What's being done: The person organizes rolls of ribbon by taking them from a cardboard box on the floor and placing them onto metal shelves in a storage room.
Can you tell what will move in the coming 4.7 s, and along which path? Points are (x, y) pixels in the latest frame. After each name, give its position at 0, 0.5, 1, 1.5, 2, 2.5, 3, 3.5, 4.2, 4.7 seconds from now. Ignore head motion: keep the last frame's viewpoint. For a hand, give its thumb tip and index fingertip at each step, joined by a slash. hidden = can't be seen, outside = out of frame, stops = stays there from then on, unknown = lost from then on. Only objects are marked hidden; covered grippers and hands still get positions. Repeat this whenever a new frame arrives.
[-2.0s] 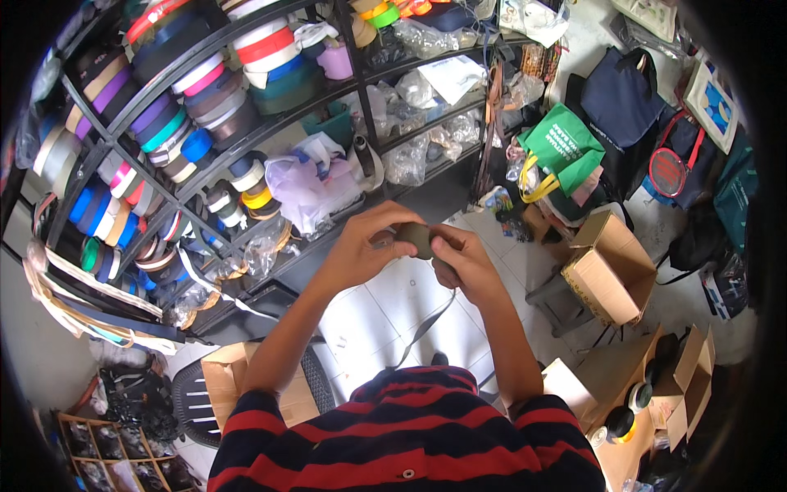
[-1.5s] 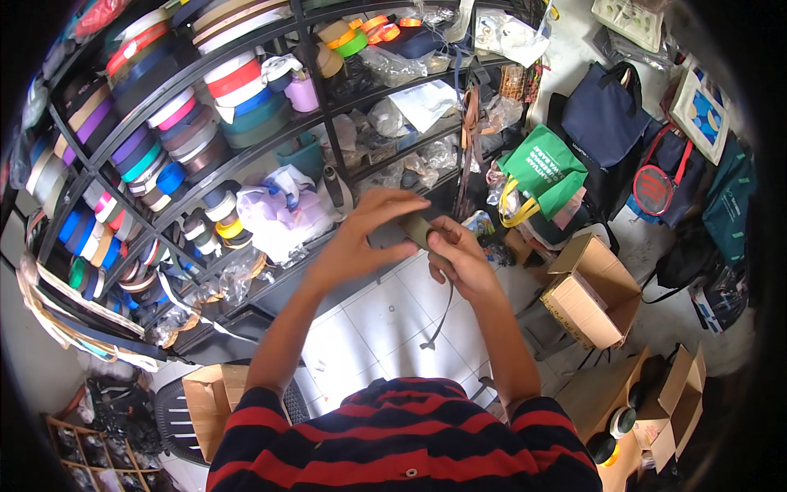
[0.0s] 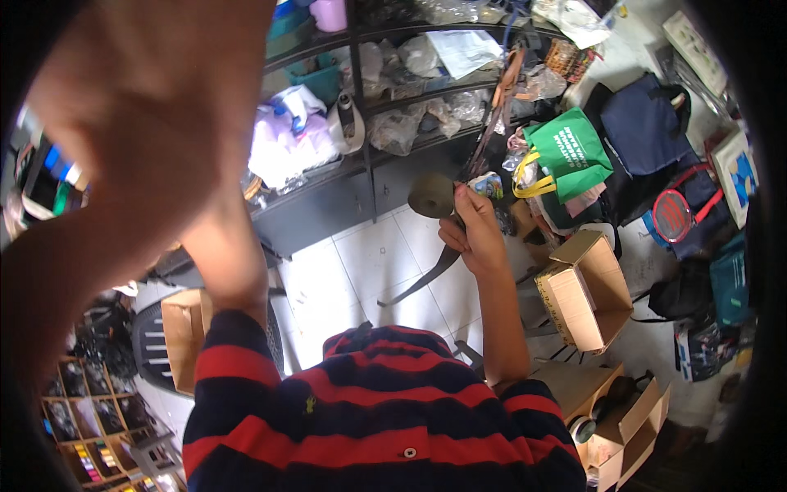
olive green webbing roll: (432, 196) (409, 201) (353, 184) (256, 186) (239, 162) (227, 176) (229, 188) (220, 206) (226, 214) (228, 212)
right hand: (473, 189)/(449, 195) (444, 191)/(421, 200) (370, 180)/(364, 177) (288, 168)/(294, 173) (248, 167)/(242, 176) (242, 181)/(246, 181) (241, 190)/(245, 190) (228, 207)/(234, 197) (238, 214)/(244, 208) (234, 212)/(242, 210)

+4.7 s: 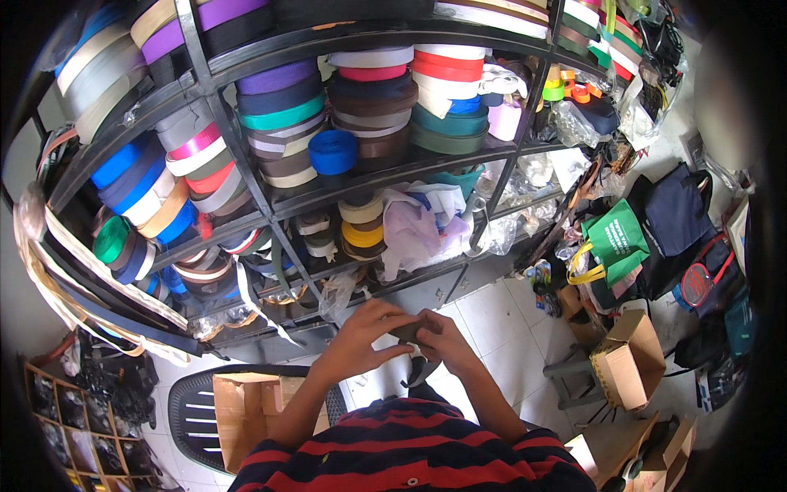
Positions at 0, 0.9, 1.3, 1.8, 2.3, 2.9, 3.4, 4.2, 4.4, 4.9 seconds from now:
olive green webbing roll: (408, 332) (402, 352) (430, 350) (524, 352) (569, 365) (576, 376) (583, 385) (578, 382) (577, 382) (580, 391)
left hand: (405, 347)/(413, 318) (405, 365)/(412, 341) (433, 367)/(442, 341) (527, 366)/(537, 343) (570, 377)/(578, 360) (578, 388)/(588, 371) (584, 395)/(594, 379) (575, 392)/(588, 374) (618, 366)/(625, 345) (726, 250)/(721, 217)
right hand: (413, 332)/(407, 325) (413, 353)/(402, 348) (436, 352)/(425, 344) (525, 358)/(513, 351) (568, 372)/(558, 363) (577, 384)/(568, 377) (584, 389)/(573, 382) (582, 385)/(569, 378) (584, 386)/(572, 378) (586, 394)/(575, 384)

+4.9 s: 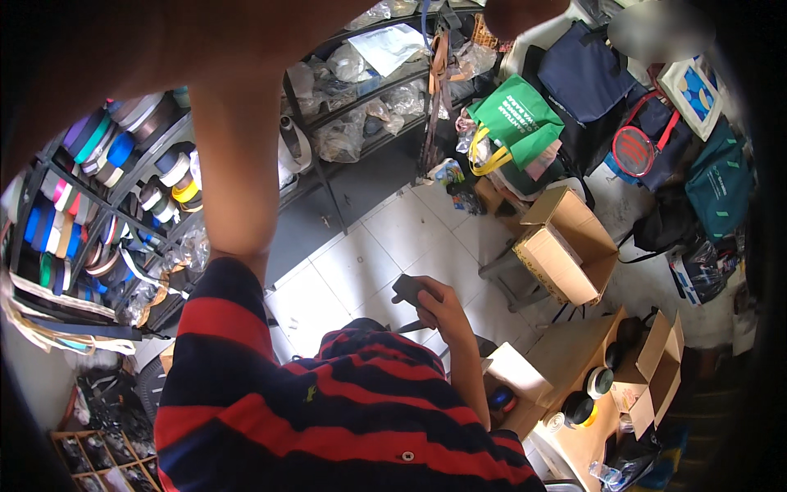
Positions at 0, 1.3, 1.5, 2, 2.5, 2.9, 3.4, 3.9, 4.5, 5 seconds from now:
olive green webbing roll: (411, 290) (246, 295) (204, 305) (168, 308) (159, 301) (156, 302) (167, 305) stops
left hand: outside (242, 309)/(238, 282) (199, 319)/(190, 294) (162, 318)/(152, 301) (155, 312)/(145, 292) (156, 310)/(144, 290) (163, 315)/(154, 295) stops
right hand: (417, 295)/(405, 283) (254, 297)/(251, 293) (212, 304)/(216, 300) (175, 308)/(178, 303) (167, 297)/(171, 297) (163, 296)/(164, 294) (177, 302)/(179, 298) (178, 302)/(178, 298) (184, 309)/(184, 305) (175, 302)/(177, 301)

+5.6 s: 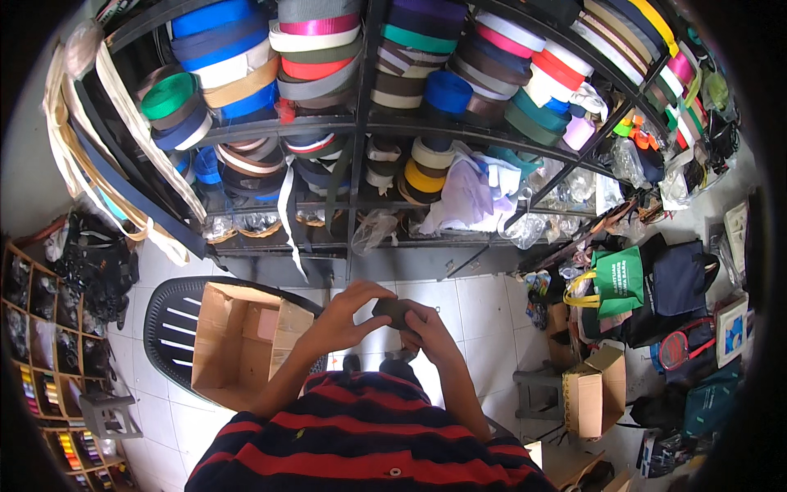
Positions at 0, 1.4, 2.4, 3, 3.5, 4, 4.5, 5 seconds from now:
olive green webbing roll: (393, 312) (542, 384) (565, 396) (573, 392) (558, 370) (534, 312) (443, 273) (415, 250)
left hand: (388, 324)/(392, 298) (540, 392)/(554, 379) (563, 396)/(578, 387) (573, 394)/(586, 385) (562, 373)/(576, 358) (529, 318)/(540, 296) (443, 288)/(455, 261) (407, 247)/(411, 230)
right hand: (407, 312)/(389, 312) (546, 388)/(532, 380) (569, 399)/(558, 396) (579, 390)/(564, 390) (566, 369)/(549, 367) (548, 315)/(526, 311) (457, 275)/(449, 276) (438, 247)/(421, 252)

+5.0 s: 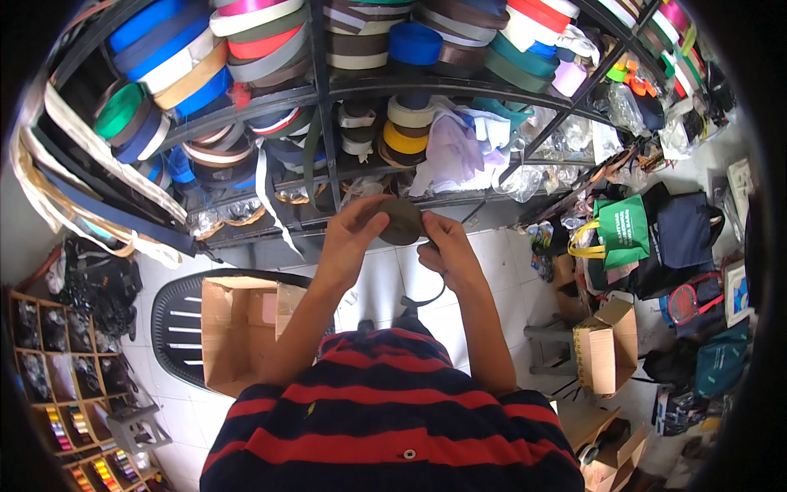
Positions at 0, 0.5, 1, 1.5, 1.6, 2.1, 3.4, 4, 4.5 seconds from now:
olive green webbing roll: (398, 221) (425, 211) (483, 180) (503, 157) (503, 147) (500, 151) (468, 168) (405, 186) (396, 181)
left hand: (388, 219)/(392, 200) (430, 215)/(440, 190) (488, 179)/(497, 162) (509, 160)/(512, 137) (508, 149)/(507, 128) (509, 150)/(506, 131) (467, 168)/(467, 149) (412, 190)/(421, 166) (392, 182)/(403, 156)
right hand: (423, 215)/(407, 222) (446, 204)/(430, 213) (496, 175)/(482, 183) (511, 155)/(504, 161) (515, 146)/(504, 156) (512, 143)/(506, 155) (484, 167)/(473, 176) (424, 183)/(417, 191) (409, 177)/(403, 185)

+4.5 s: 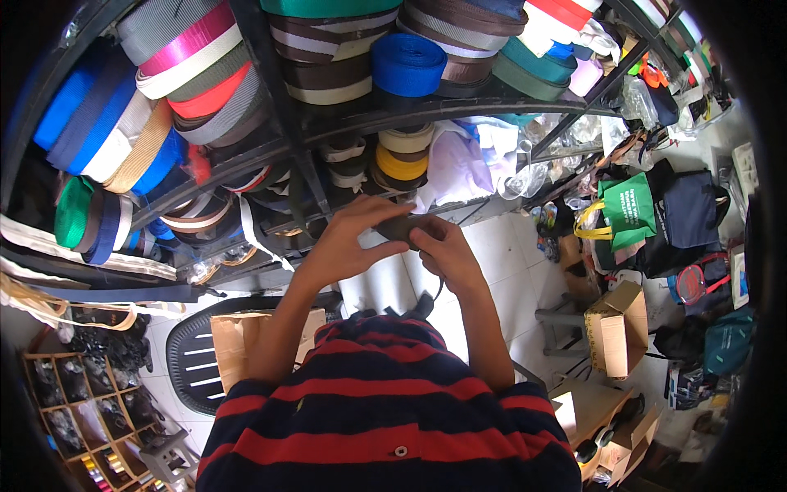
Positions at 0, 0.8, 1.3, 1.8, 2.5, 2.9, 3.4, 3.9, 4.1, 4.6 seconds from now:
olive green webbing roll: (398, 229) (394, 222) (400, 231) (419, 208) (449, 153) (447, 153) (432, 165) (414, 172) (429, 178) (398, 158)
left hand: (394, 234)/(403, 202) (389, 229)/(394, 201) (391, 234)/(404, 199) (409, 207)/(406, 182) (438, 161)/(420, 140) (454, 189)/(445, 114) (439, 202)/(421, 123) (431, 201)/(387, 149) (425, 229)/(403, 146) (427, 191)/(367, 145)
right hand: (412, 222)/(405, 226) (414, 219)/(408, 224) (416, 227)/(410, 226) (444, 209)/(434, 215) (461, 162)/(467, 122) (461, 144)/(444, 120) (446, 159)/(435, 122) (402, 201)/(417, 150) (416, 207)/(432, 154) (396, 203)/(437, 146)

